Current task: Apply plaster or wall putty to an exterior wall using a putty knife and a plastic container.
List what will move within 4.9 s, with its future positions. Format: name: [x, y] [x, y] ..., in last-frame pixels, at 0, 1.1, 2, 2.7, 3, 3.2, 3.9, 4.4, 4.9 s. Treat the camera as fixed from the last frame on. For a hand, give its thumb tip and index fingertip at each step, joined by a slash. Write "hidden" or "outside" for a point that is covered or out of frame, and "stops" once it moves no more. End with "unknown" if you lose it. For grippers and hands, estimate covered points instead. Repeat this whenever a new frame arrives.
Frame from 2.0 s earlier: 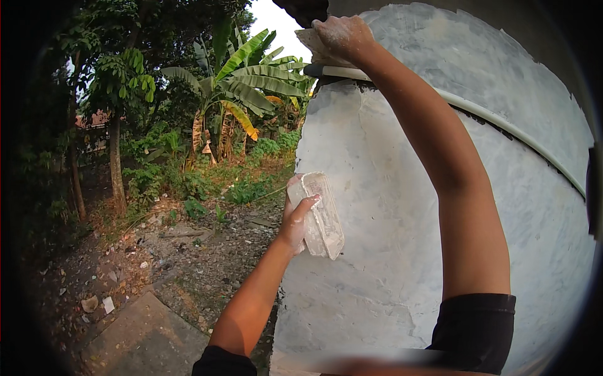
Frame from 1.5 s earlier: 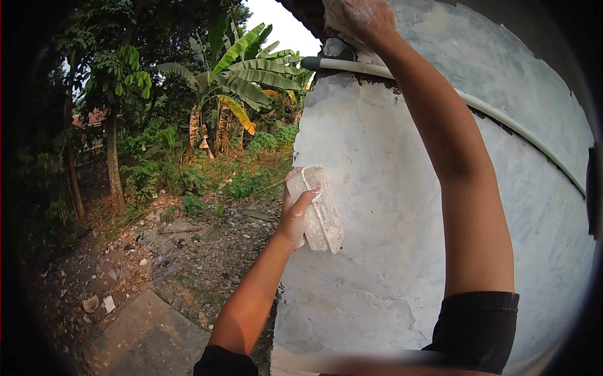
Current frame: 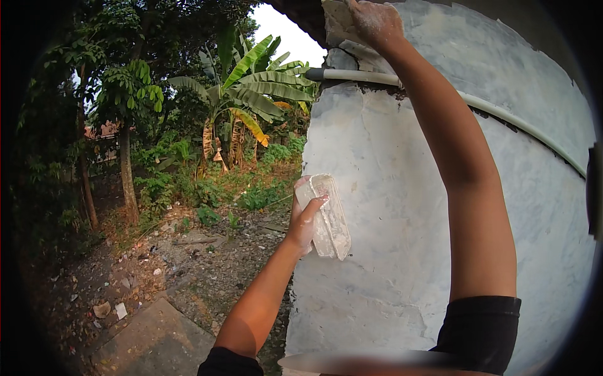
flat wide putty scraper with pink edge: [342, 21] [329, 32] outside outside [373, 12] [418, 16] [409, 30] [449, 21] [395, 73]
left hand: [322, 200]/[315, 182] [323, 201]/[313, 182] [323, 199]/[314, 182] [311, 196]/[315, 186] [311, 196]/[316, 186] [308, 195]/[316, 186] [317, 194]/[314, 180] stops
right hand: [351, 13]/[353, 6] [341, 21]/[342, 15] outside outside [390, 12]/[392, 8] [422, 18]/[422, 11] [421, 29]/[417, 15] [451, 17]/[454, 14] [415, 84]/[417, 65]

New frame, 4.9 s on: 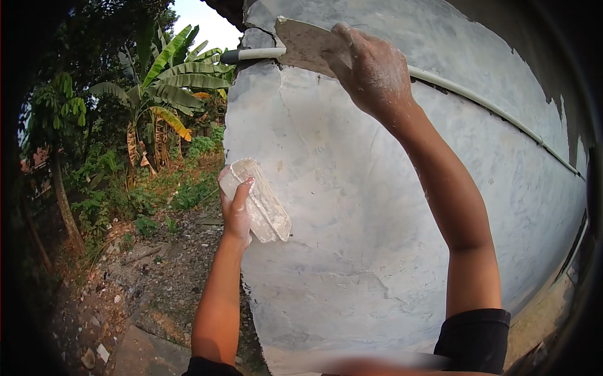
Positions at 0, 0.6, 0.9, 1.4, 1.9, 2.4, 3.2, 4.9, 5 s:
plaster-coated rectangular plastic container: [256, 201] [270, 269] [280, 288] [294, 296] [305, 301] [314, 327] [267, 307] [300, 245] [301, 237]
flat wide putty scraper with pink edge: [314, 47] [328, 281] [317, 305] [315, 308] [316, 305] [315, 298] [329, 301] [346, 228] [350, 220]
left hand: [247, 183]/[238, 168] [248, 277]/[245, 242] [283, 303]/[252, 262] [305, 315]/[275, 273] [313, 323]/[289, 283] [313, 349]/[290, 304] [266, 317]/[239, 278] [297, 234]/[284, 201] [300, 224]/[286, 191]
right hand: [336, 56]/[338, 37] [332, 276]/[318, 271] [321, 298]/[309, 296] [318, 302]/[306, 300] [318, 296]/[309, 296] [319, 290]/[310, 296] [340, 308]/[339, 300] [364, 245]/[353, 231] [368, 236]/[357, 222]

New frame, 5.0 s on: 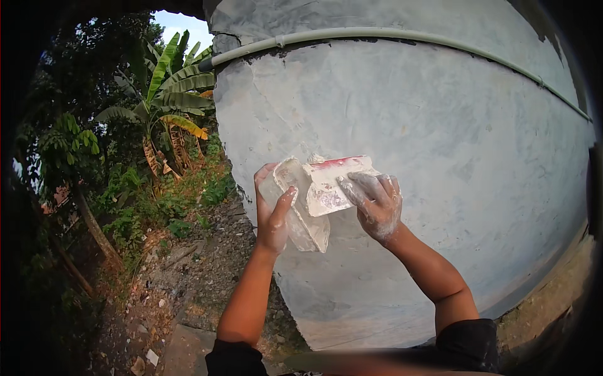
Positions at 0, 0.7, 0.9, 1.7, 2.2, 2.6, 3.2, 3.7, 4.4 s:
plaster-coated rectangular plastic container: [294, 205] [303, 95] [303, 90] [245, 113] stops
flat wide putty scraper with pink edge: [339, 183] [362, 24] [355, 16] outside outside [212, 0] outside outside outside
left hand: [289, 193]/[276, 167] [300, 85]/[271, 65] [298, 86]/[270, 68] [229, 117]/[207, 110] [225, 118]/[211, 111] [228, 119]/[211, 113] [226, 118]/[212, 115] stops
right hand: [362, 196]/[344, 184] [376, 33]/[376, 26] [363, 20]/[364, 21] outside outside outside outside outside outside

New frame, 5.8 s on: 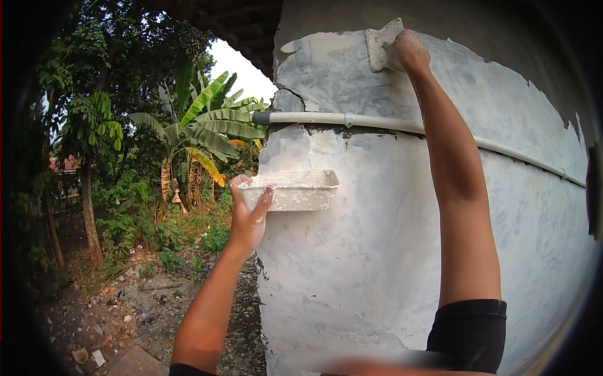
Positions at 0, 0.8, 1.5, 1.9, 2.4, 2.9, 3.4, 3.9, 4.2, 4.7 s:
plaster-coated rectangular plastic container: [288, 191] [303, 191] [296, 200] [269, 229] [263, 291] [268, 331] [281, 343] [289, 358] [292, 375] [224, 364]
flat wide putty scraper with pink edge: [385, 46] [343, 39] [347, 52] [460, 65] [382, 235] [324, 337] [313, 346] [305, 341] [286, 331] [282, 339]
left hand: [269, 191]/[254, 182] [286, 187]/[261, 170] [289, 208]/[254, 185] [265, 232]/[225, 198] [222, 281]/[240, 259] [261, 335]/[237, 293] [286, 353]/[262, 313] [300, 372]/[273, 336] outside/[271, 356] [212, 371]/[185, 340]
right hand: [391, 42]/[394, 40] [345, 28]/[350, 21] [359, 45]/[361, 43] [463, 62]/[465, 58] [396, 218]/[380, 218] [329, 336]/[308, 340] [310, 341]/[298, 342] [303, 333]/[292, 340] [291, 333]/[282, 342] [296, 338]/[293, 330]

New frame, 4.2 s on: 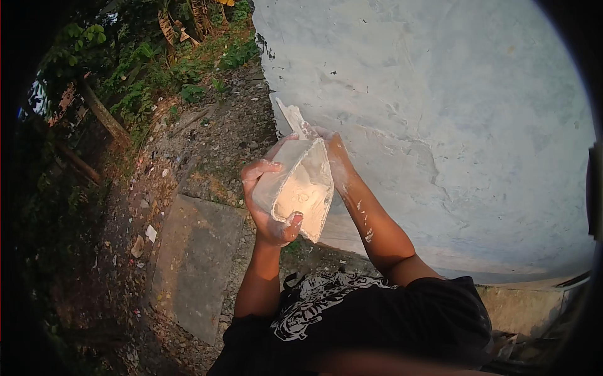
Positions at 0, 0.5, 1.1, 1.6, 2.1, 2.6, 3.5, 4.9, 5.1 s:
plaster-coated rectangular plastic container: [296, 188] [222, 182] [232, 169] [247, 164] [235, 169] [240, 167] [254, 152] outside outside
flat wide putty scraper with pink edge: [300, 126] [294, 136] [295, 162] [300, 159] [307, 164] [305, 166] [311, 136] hidden hidden
left hand: [301, 211]/[269, 160] [205, 197]/[179, 167] [216, 175]/[198, 152] [262, 180]/[220, 157] [253, 191]/[207, 166] [205, 186]/[200, 158] [269, 175]/[229, 128] outside outside
right hand: [306, 128]/[297, 141] [309, 134]/[307, 124] [320, 175]/[309, 154] [310, 156]/[309, 138] [319, 163]/[313, 151] [307, 168]/[304, 159] [305, 149]/[304, 143] unknown

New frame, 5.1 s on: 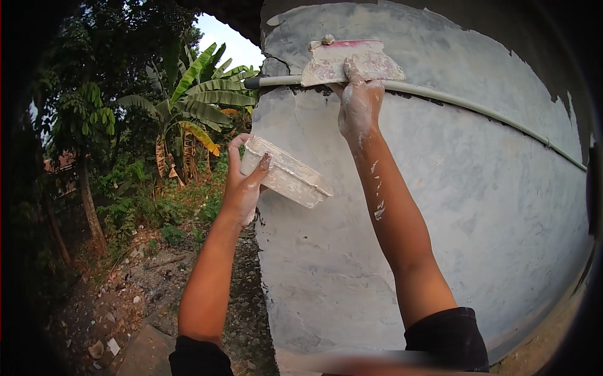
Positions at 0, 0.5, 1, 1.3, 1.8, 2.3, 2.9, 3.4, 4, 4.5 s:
plaster-coated rectangular plastic container: [285, 172] [268, 164] [224, 188] [216, 188] [251, 179] [272, 159] [289, 146] [276, 144] [261, 152] [261, 153]
flat wide putty scraper with pink edge: [351, 62] [285, 18] [261, 50] [281, 16] [254, 42] [355, 6] [397, 1] [272, 21] [284, 20] outside
left hand: [270, 157]/[253, 139] [259, 158]/[230, 140] [217, 185]/[190, 168] [209, 186]/[182, 167] [239, 177]/[216, 160] [257, 156]/[233, 141] [282, 142]/[253, 122] [274, 146]/[242, 127] [264, 156]/[228, 141] [269, 162]/[232, 143]
right hand: [347, 63]/[345, 62] [294, 33]/[292, 20] [250, 60]/[248, 56] [268, 21]/[270, 19] [250, 46]/[249, 46] [344, 6]/[345, 5] outside [277, 20]/[276, 21] [281, 22]/[282, 22] outside

